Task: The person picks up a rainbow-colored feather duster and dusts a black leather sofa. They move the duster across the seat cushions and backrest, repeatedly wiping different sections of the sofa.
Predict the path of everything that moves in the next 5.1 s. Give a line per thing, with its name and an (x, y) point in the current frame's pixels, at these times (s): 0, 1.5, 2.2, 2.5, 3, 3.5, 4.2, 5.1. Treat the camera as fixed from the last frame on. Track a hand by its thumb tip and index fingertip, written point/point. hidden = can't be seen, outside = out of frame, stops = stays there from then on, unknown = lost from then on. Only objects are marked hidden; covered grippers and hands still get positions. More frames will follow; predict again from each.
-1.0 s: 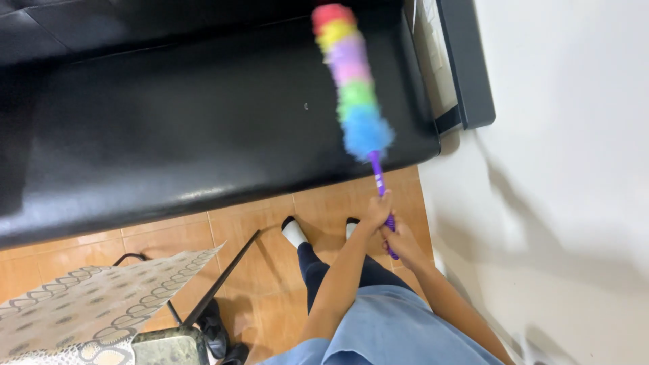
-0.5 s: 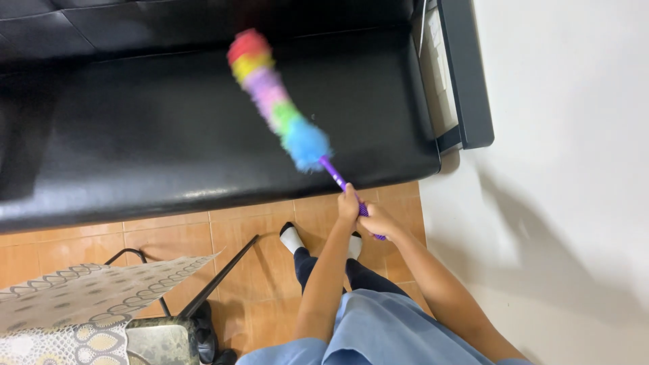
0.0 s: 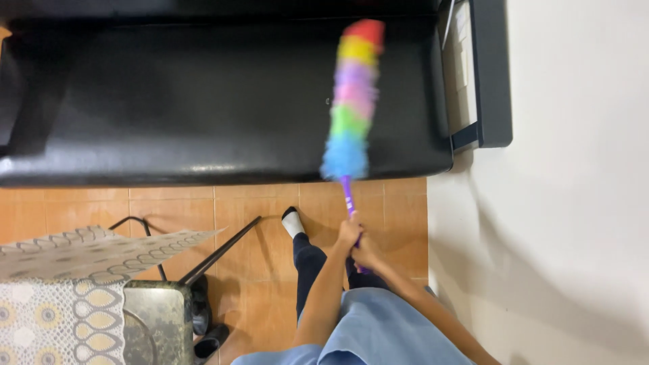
rainbow feather duster: (349, 140) (263, 157) (186, 163) (250, 103) (98, 161) outside outside outside
left hand: (358, 209)/(363, 221) (323, 228)/(331, 238) (265, 206)/(276, 213) (292, 178)/(295, 186) (191, 154)/(204, 154) (47, 142)/(65, 135) (54, 117)/(69, 121) (81, 47)/(101, 65)
right hand: (352, 241)/(352, 238) (323, 253)/(327, 251) (270, 233)/(272, 226) (272, 202)/(276, 202) (203, 158)/(203, 157) (64, 140)/(67, 133) (68, 130)/(68, 114) (75, 82)/(92, 75)

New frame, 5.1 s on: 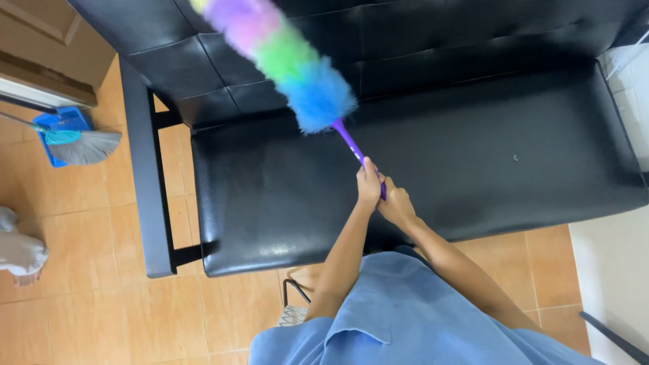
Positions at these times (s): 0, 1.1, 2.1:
rainbow feather duster: (300, 76) (318, 108) (454, 151)
left hand: (362, 159)/(374, 171) (397, 177)/(407, 187) (413, 207)/(409, 214)
right hand: (375, 194)/(380, 183) (415, 208)/(416, 201) (397, 222)/(394, 224)

